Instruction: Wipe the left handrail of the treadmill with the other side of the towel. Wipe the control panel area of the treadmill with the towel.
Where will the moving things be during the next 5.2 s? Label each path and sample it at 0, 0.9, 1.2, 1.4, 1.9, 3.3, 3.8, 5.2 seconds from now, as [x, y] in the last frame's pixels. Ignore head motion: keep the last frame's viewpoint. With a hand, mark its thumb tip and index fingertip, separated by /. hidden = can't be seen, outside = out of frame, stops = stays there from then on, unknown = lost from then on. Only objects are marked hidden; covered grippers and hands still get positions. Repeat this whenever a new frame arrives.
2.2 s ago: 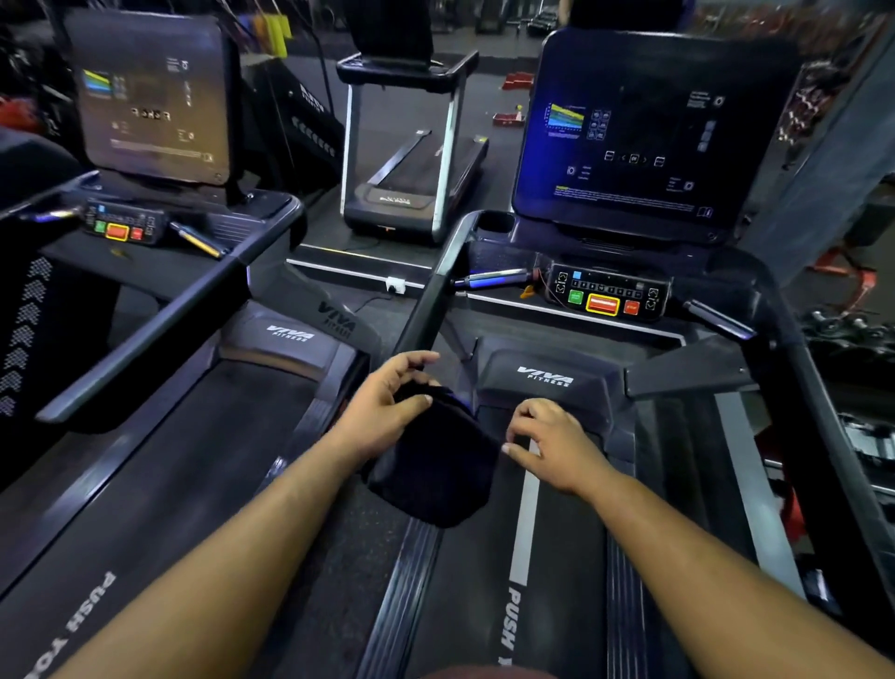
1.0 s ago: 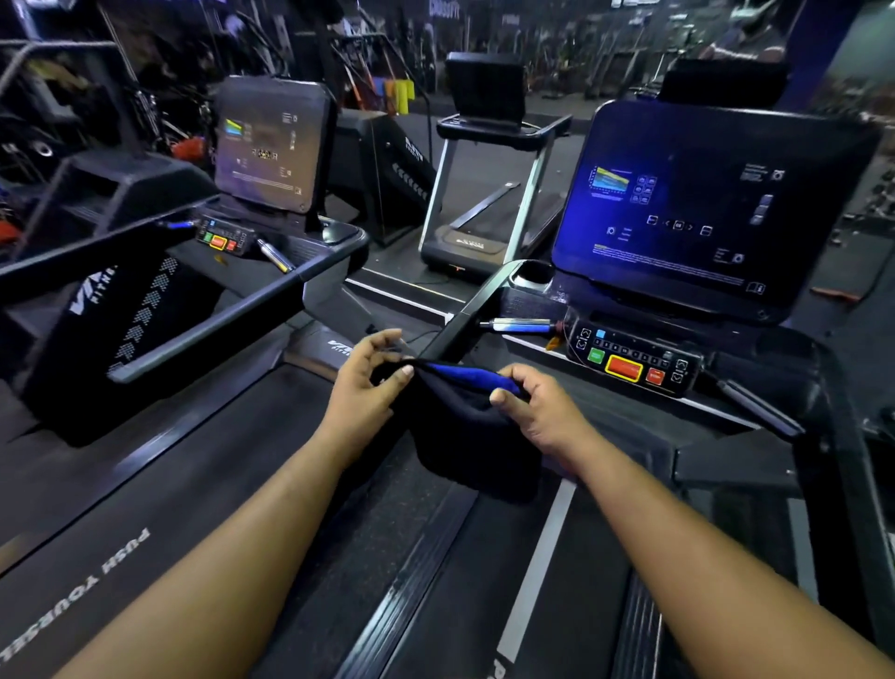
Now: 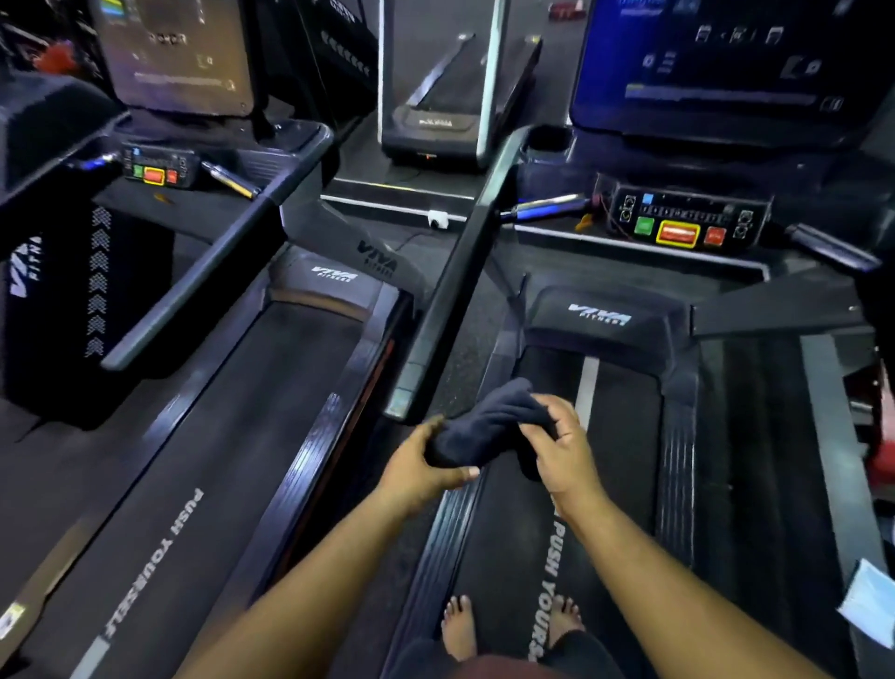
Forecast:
dark grey and blue towel: [487, 427] [430, 364] [438, 388] [440, 366] [451, 297] [477, 235] [482, 261] [418, 368]
left hand: [474, 463]/[446, 437] [420, 338]/[415, 326] [425, 342]/[420, 322] [427, 340]/[421, 320] [426, 334]/[422, 317] [464, 267]/[453, 252] [466, 267]/[454, 254] [405, 377]/[389, 370]
right hand: [517, 422]/[520, 400] [428, 355]/[445, 350] [438, 377]/[441, 375] [450, 337]/[452, 342] [440, 288]/[460, 268] [473, 223]/[490, 214] [480, 252]/[481, 260] [404, 392]/[407, 370]

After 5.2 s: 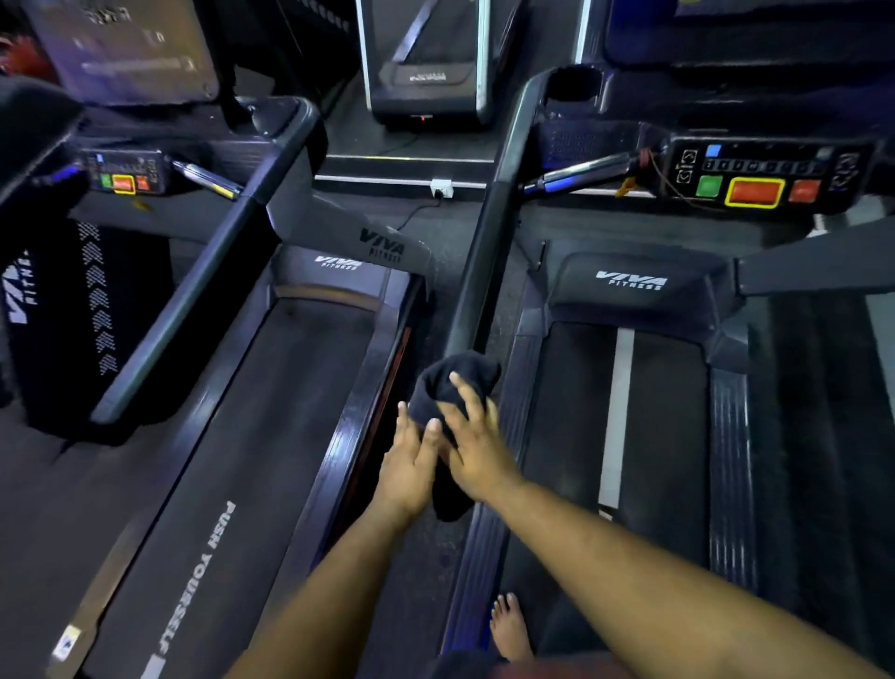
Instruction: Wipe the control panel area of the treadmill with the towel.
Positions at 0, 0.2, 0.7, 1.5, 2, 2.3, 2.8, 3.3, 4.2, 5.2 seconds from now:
dark grey and blue towel: [450, 399] [471, 420] [565, 361] [601, 172] [591, 163] [596, 170] [598, 167] [585, 170] [585, 174] [863, 182]
left hand: [437, 421]/[415, 401] [472, 430]/[458, 417] [589, 306]/[576, 317] [566, 159]/[554, 156] [529, 167]/[522, 149] [530, 165]/[521, 144] [532, 164]/[521, 144] [531, 162]/[521, 142] [532, 159]/[522, 138] outside
right hand: [437, 431]/[437, 402] [465, 424]/[468, 384] [579, 334]/[584, 267] [634, 145]/[662, 126] [544, 175]/[562, 166] [565, 213]/[570, 176] [564, 200]/[568, 167] [561, 158]/[574, 158] [580, 196]/[580, 156] outside

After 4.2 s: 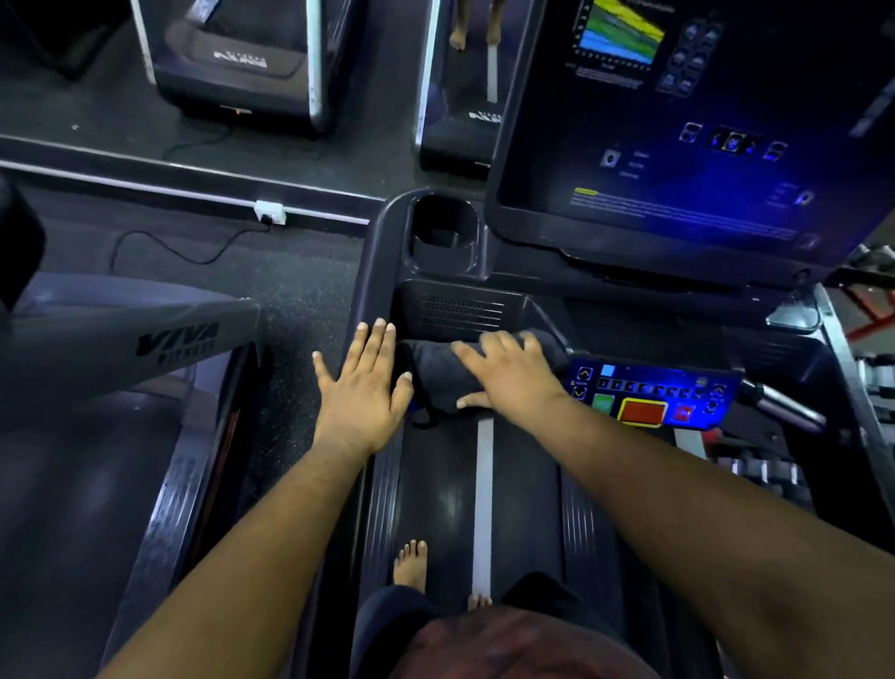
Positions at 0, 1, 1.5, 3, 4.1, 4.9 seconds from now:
dark grey and blue towel: [468, 371] [760, 481] [803, 396] [785, 395] [780, 404] [796, 413]
left hand: [403, 371]/[386, 325] [795, 457]/[790, 451] [804, 378]/[808, 353] [769, 373]/[774, 340] [778, 374]/[775, 340] [776, 379]/[774, 340]
right hand: [464, 402]/[461, 342] [825, 483]/[811, 426] [826, 391]/[836, 381] [805, 391]/[838, 414] [749, 379]/[757, 382] [788, 370]/[781, 397]

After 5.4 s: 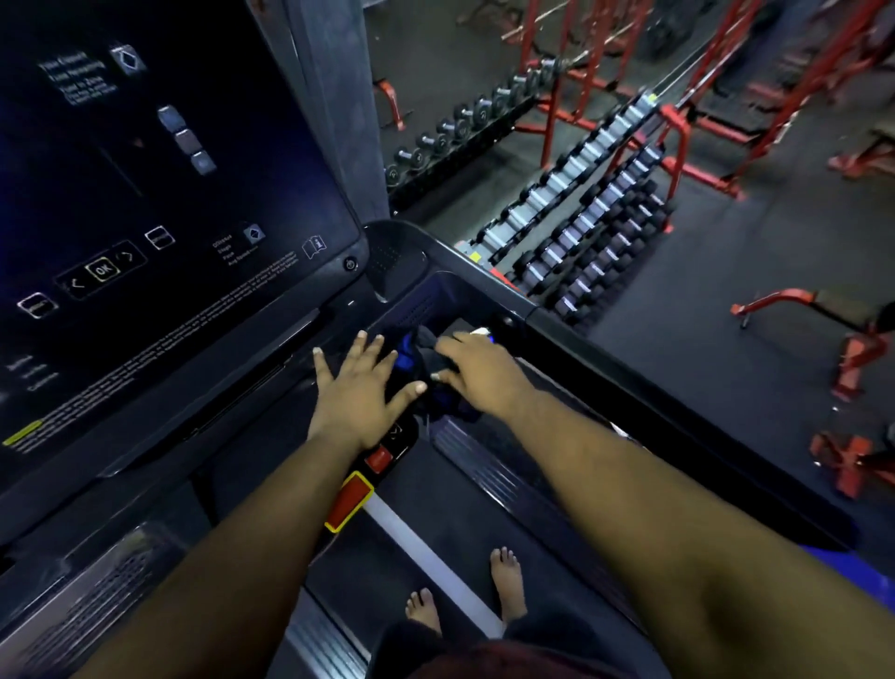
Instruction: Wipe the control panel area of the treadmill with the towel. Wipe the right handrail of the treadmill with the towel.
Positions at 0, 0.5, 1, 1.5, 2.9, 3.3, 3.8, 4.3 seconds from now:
dark grey and blue towel: [441, 372] [623, 484] [805, 470] [696, 422] [709, 442] [650, 411] [601, 366] [540, 319]
left hand: [424, 382]/[397, 347] [612, 459]/[603, 423] [766, 456]/[729, 419] [647, 446]/[637, 390] [632, 455]/[635, 392] [580, 422]/[587, 362] [526, 370]/[534, 317] [498, 355]/[496, 296]
right hand: [438, 382]/[442, 357] [625, 492]/[628, 432] [814, 455]/[835, 402] [702, 474]/[690, 413] [716, 493]/[678, 449] [654, 436]/[622, 395] [584, 378]/[576, 334] [528, 343]/[513, 300]

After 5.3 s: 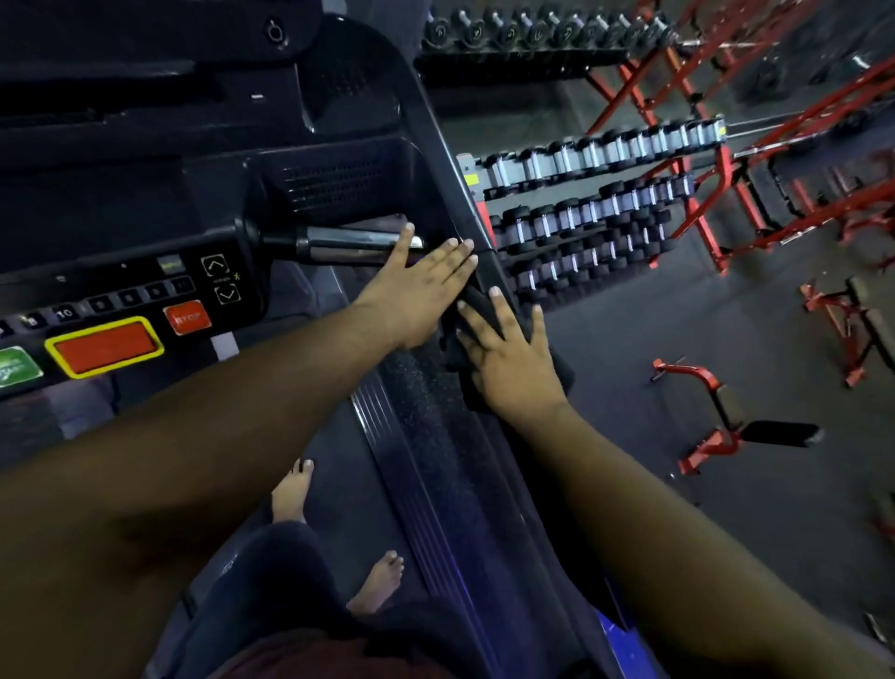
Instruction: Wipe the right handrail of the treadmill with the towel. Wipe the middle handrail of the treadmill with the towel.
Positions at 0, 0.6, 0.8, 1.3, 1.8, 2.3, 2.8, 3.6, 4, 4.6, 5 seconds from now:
dark grey and blue towel: [503, 350] [550, 427] [567, 473] [564, 513] [616, 609] outside [675, 625] [619, 566] [658, 609] [624, 555] [628, 541]
left hand: [430, 309]/[470, 252] [468, 414]/[488, 345] [487, 441]/[521, 379] [496, 481]/[536, 426] [568, 610]/[570, 535] outside [670, 626]/[650, 608] [623, 567]/[607, 572] [671, 617]/[650, 615] [661, 588]/[611, 562] [655, 574]/[610, 558]
right hand: [478, 367]/[468, 326] [540, 476]/[548, 413] [549, 510]/[549, 452] [558, 550]/[549, 494] [629, 655]/[608, 617] outside [682, 621]/[695, 563] [636, 554]/[641, 503] [658, 615]/[664, 569] [624, 546]/[609, 497] [637, 551]/[623, 498]

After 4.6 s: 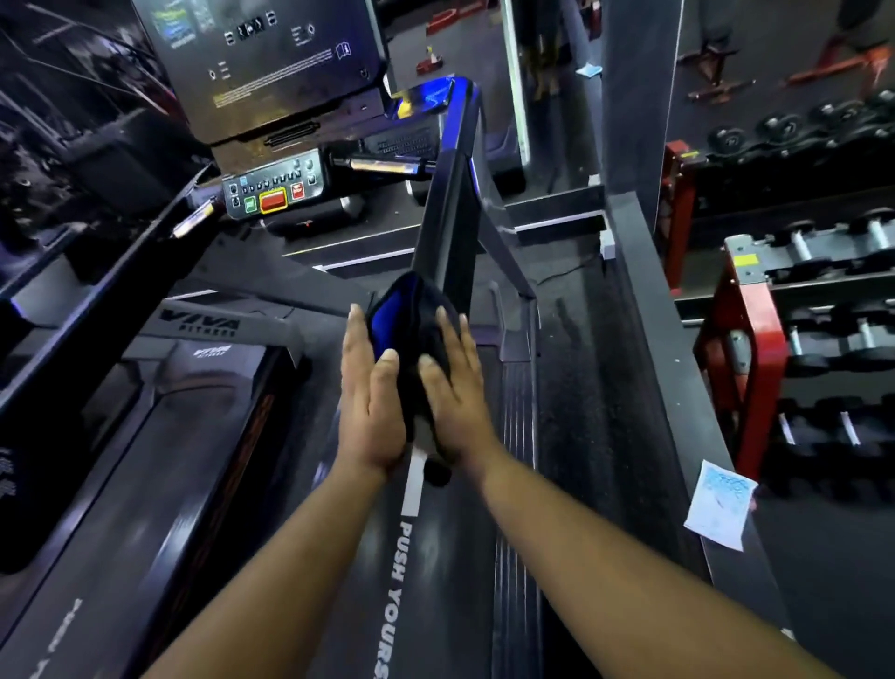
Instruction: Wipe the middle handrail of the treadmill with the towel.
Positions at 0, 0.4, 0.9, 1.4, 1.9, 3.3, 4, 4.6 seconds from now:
dark grey and blue towel: [413, 357] [417, 336] [428, 349] [424, 337] [441, 254] [455, 189] [454, 196] [448, 214]
left hand: [389, 356]/[361, 313] [400, 350]/[364, 312] [391, 349]/[335, 311] [417, 351]/[374, 307] [438, 314]/[391, 287] [463, 255]/[421, 230] [460, 253]/[411, 225] [445, 242]/[388, 218]
right hand: [426, 358]/[444, 315] [411, 340]/[426, 287] [396, 326]/[392, 284] [427, 318]/[445, 278] [424, 243]/[427, 212] [450, 182]/[457, 157] [418, 191]/[412, 183] [418, 209]/[406, 190]

